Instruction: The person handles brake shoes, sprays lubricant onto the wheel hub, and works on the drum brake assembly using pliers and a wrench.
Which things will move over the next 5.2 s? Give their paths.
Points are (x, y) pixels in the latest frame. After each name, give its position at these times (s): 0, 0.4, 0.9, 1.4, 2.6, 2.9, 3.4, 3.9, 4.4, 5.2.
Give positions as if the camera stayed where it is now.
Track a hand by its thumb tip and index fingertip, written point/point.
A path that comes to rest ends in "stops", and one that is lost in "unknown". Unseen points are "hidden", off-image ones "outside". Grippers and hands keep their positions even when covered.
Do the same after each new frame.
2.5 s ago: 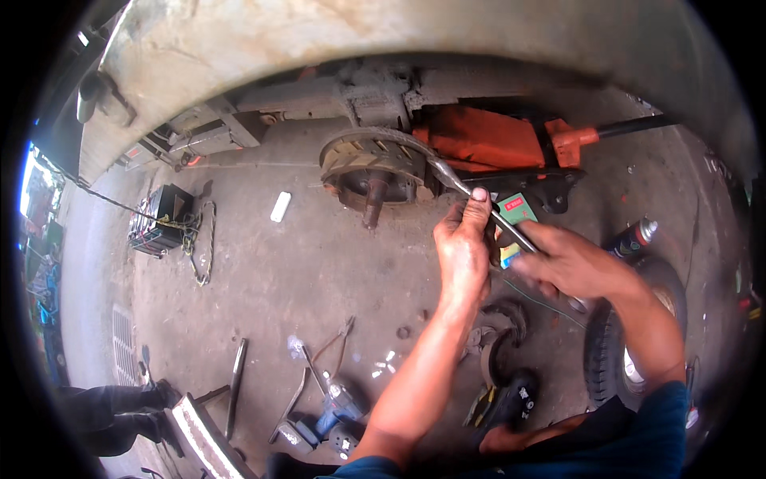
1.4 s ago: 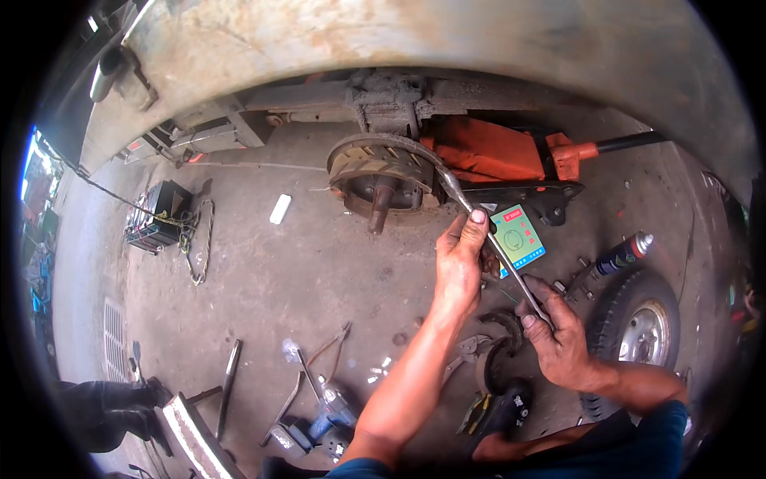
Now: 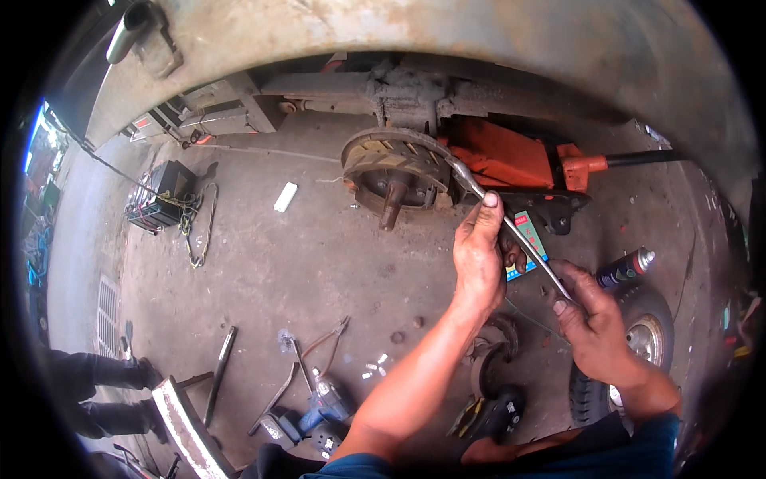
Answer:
large silver combination wrench: (519, 237) (531, 220) (519, 233) (546, 179) (210, 205) (261, 177) (277, 140) (299, 131) (300, 140) (292, 192)
left hand: (488, 192)/(503, 211) (489, 175)/(502, 201) (486, 180)/(506, 208) (529, 210)/(540, 235) (161, 190)/(195, 201) (216, 159)/(238, 173) (246, 108)/(254, 113) (260, 100)/(262, 109) (262, 110)/(264, 116) (250, 182)/(259, 195)
right hand: (561, 302)/(555, 270) (609, 289)/(597, 227) (583, 312)/(580, 268) (643, 189)/(633, 176) (409, 120)/(443, 109) (416, 126)/(437, 127) (431, 126)/(453, 118) (421, 123)/(444, 113) (425, 118)/(438, 110) (414, 122)/(434, 112)

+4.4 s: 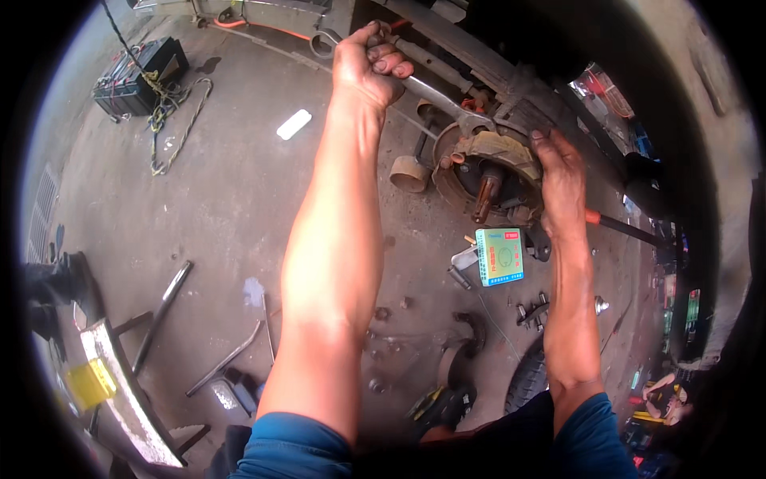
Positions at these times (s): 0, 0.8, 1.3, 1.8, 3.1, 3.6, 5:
large silver combination wrench: (405, 79) (383, 131) (410, 117) (412, 89) (416, 90) (412, 98) (334, 90)
left hand: (378, 23)/(381, 31) (328, 94)/(340, 114) (381, 80)/(389, 100) (374, 30)/(389, 45) (380, 36)/(391, 36) (369, 34)/(380, 45) (273, 65)/(292, 87)

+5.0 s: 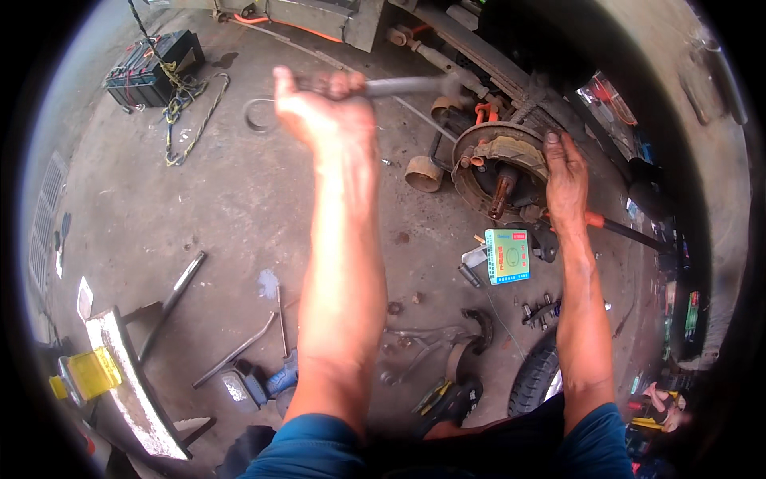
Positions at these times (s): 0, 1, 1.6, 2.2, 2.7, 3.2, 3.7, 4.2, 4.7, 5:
large silver combination wrench: (357, 90) (399, 101) (438, 108) (435, 106) (432, 107) (437, 104) (433, 106) (430, 109) (418, 96) (330, 201)
rusty linked brake shoe pair: (510, 152) (510, 152) (510, 152) (510, 152) (510, 152) (510, 152) (495, 147) (499, 149) (492, 153) (533, 244)
left hand: (297, 63)/(316, 85) (335, 56)/(353, 76) (402, 61)/(409, 71) (356, 50)/(372, 50) (368, 45)/(373, 47) (364, 43)/(370, 50) (362, 44)/(369, 51) (342, 42)/(354, 49) (345, 37)/(350, 51) (218, 149)/(239, 172)
right hand: (551, 133)/(552, 130) (539, 138)/(533, 139) (498, 129)/(517, 123) (478, 131)/(498, 128) (487, 121)/(497, 128) (488, 122)/(497, 126) (489, 115)/(492, 123) (487, 113)/(486, 118) (480, 105)/(481, 120) (482, 90)/(482, 102)

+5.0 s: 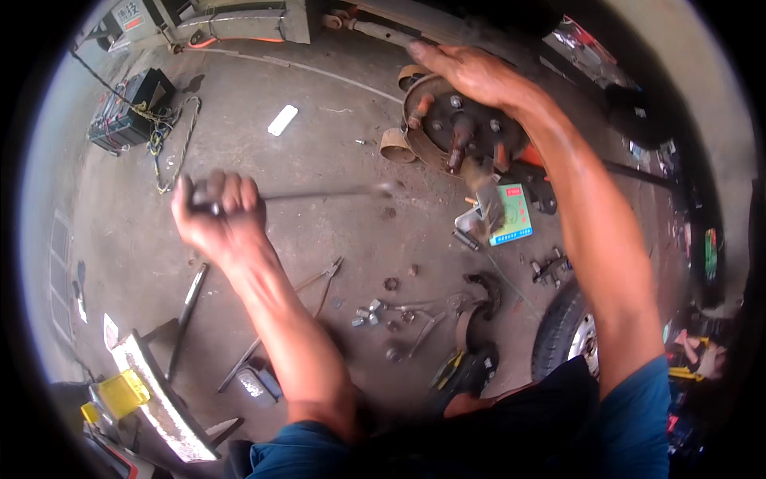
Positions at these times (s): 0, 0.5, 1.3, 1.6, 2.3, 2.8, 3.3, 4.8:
large silver combination wrench: (293, 195) (305, 224) hidden hidden hidden (219, 270) stops
rusty linked brake shoe pair: (483, 195) (483, 195) (458, 196) (453, 189) (449, 184) (434, 190) (412, 178) (436, 182)
left hand: (179, 175)/(199, 190) (278, 149)/(282, 155) (406, 150)/(393, 150) (418, 138)/(403, 138) (420, 150)/(402, 149) (328, 226)/(310, 215) (388, 159)/(358, 138) (405, 176)/(392, 174)
right hand: (408, 53)/(425, 65) (451, 213)/(459, 207) (460, 158)/(450, 159) (450, 160)/(444, 158) (449, 166)/(444, 162) (439, 168)/(428, 165) (419, 171)/(413, 171) (445, 172)/(437, 168)

